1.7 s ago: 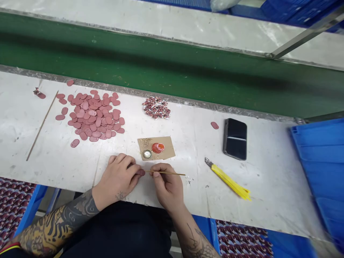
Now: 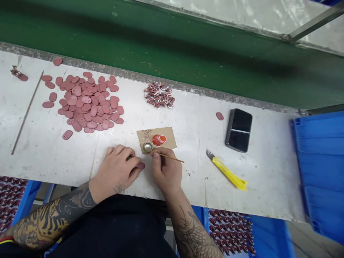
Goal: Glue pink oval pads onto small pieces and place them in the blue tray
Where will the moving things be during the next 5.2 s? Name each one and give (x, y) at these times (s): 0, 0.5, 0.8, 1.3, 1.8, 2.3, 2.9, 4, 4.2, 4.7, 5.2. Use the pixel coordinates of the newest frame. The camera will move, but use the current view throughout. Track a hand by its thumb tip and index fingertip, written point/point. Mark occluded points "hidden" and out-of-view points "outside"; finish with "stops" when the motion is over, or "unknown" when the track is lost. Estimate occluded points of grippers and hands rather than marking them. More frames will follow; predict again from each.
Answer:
thin wooden glue stick: (167, 156) (164, 171) (160, 171) (175, 164) (167, 156) (165, 172) (165, 172) hidden hidden hidden (184, 147)
small maroon piece with metal fittings: hidden hidden hidden (34, 34) (34, 34) (34, 34) (34, 34) (34, 34) (34, 34) (48, 38) (183, 172)
right hand: (156, 153)/(154, 153) (152, 169)/(150, 171) (151, 169)/(149, 170) (157, 160)/(155, 160) (156, 154)/(154, 153) (153, 169)/(150, 171) (154, 171)/(151, 172) (114, 76)/(109, 74) (73, 55)/(71, 54) (65, 51)/(66, 51) (171, 164)/(173, 160)

